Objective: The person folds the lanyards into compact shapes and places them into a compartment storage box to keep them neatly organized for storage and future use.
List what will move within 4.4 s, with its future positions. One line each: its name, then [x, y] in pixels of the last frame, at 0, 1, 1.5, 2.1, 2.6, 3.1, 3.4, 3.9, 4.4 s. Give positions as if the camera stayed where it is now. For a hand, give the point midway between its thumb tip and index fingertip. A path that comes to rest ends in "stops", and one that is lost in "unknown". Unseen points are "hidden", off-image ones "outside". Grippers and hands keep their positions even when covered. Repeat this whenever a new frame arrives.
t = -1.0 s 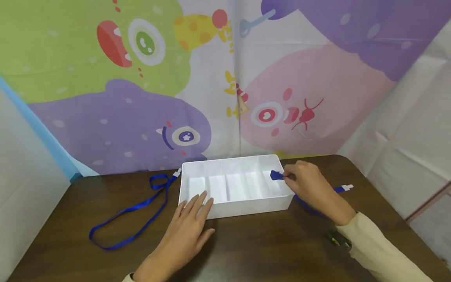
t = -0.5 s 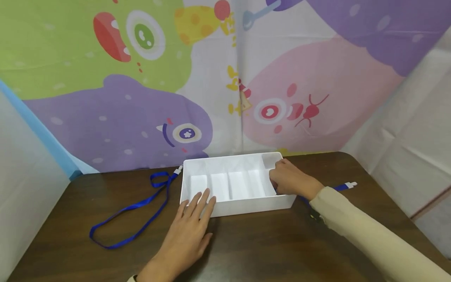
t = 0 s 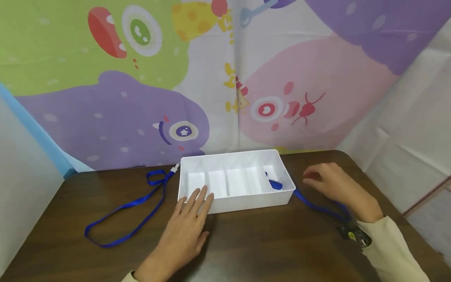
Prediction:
blue lanyard with white clip: [328, 211] [298, 211] [307, 175] [259, 226] [239, 243] [250, 206] [247, 194] [250, 186] [249, 188]
right hand: [294, 183] [292, 180] [346, 138] [262, 202] [240, 233] [278, 200] [296, 190] [322, 173] [332, 172]

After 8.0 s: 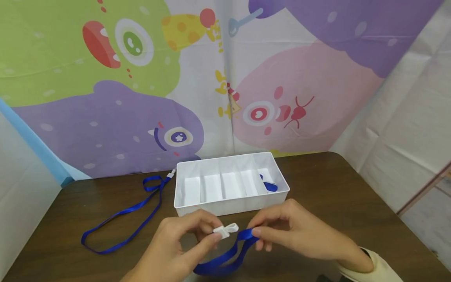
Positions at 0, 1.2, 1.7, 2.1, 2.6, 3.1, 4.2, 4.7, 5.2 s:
blue lanyard with white clip: [224, 257] [231, 228] [230, 216] [231, 204] [231, 197] [233, 198] [240, 206] [254, 217] [263, 226]
left hand: [221, 229] [214, 222] [198, 198] [195, 194] [195, 198] [194, 202] [199, 224] [224, 251] [237, 268]
right hand: [249, 230] [264, 207] [267, 193] [270, 186] [270, 184] [275, 181] [281, 178] [284, 175] [278, 181]

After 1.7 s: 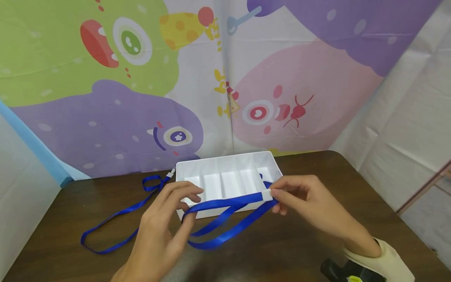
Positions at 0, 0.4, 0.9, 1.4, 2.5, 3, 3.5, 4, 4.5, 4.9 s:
blue lanyard with white clip: [229, 215] [230, 203] [230, 197] [233, 198] [239, 205] [253, 217] [262, 226] [272, 227] [266, 218] [270, 208]
left hand: [197, 198] [194, 193] [194, 198] [193, 201] [199, 224] [223, 251] [236, 268] [254, 269] [246, 250] [245, 244]
right hand: [267, 192] [270, 186] [270, 183] [274, 180] [280, 177] [283, 174] [277, 180] [274, 175] [279, 172] [288, 166]

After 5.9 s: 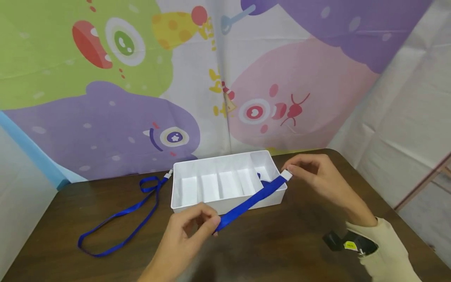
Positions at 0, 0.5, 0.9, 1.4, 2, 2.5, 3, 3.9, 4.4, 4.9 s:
blue lanyard with white clip: [251, 202] [248, 201] [247, 199] [245, 199] [246, 197] [245, 210] [251, 222] [233, 222] [223, 235] [223, 243]
left hand: [218, 220] [213, 218] [212, 216] [207, 219] [206, 214] [208, 235] [222, 253] [219, 222] [222, 230] [228, 231]
right hand: [281, 167] [277, 168] [278, 167] [279, 167] [281, 166] [276, 171] [265, 182] [245, 199] [227, 222] [226, 232]

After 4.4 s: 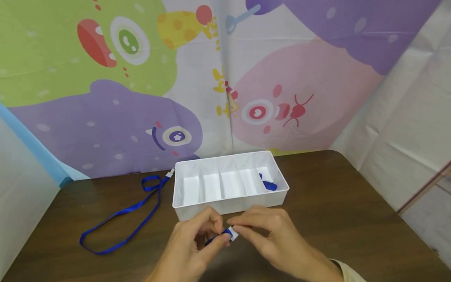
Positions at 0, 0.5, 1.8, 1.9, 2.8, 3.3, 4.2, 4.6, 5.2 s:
blue lanyard with white clip: [225, 235] [225, 243] [231, 218] [231, 217] [234, 215] [235, 217] [237, 228] [237, 227] [239, 241]
left hand: [224, 230] [230, 231] [223, 222] [221, 220] [217, 212] [215, 212] [211, 231] [215, 229] [222, 253]
right hand: [230, 222] [228, 232] [246, 203] [248, 202] [252, 201] [253, 207] [255, 214] [256, 215] [255, 220]

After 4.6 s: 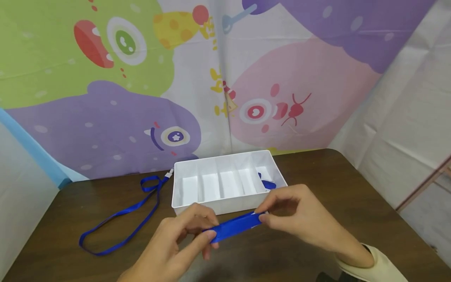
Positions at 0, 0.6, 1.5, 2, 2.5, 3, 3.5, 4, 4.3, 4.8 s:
blue lanyard with white clip: [235, 226] [237, 241] [237, 245] [221, 235] [223, 232] [225, 234] [238, 219] [234, 179] [225, 180] [225, 180]
left hand: [213, 229] [220, 252] [229, 246] [222, 223] [224, 222] [226, 228] [211, 217] [190, 202] [184, 196] [183, 202]
right hand: [254, 214] [253, 219] [243, 233] [231, 227] [228, 226] [231, 231] [241, 215] [236, 178] [226, 179] [225, 179]

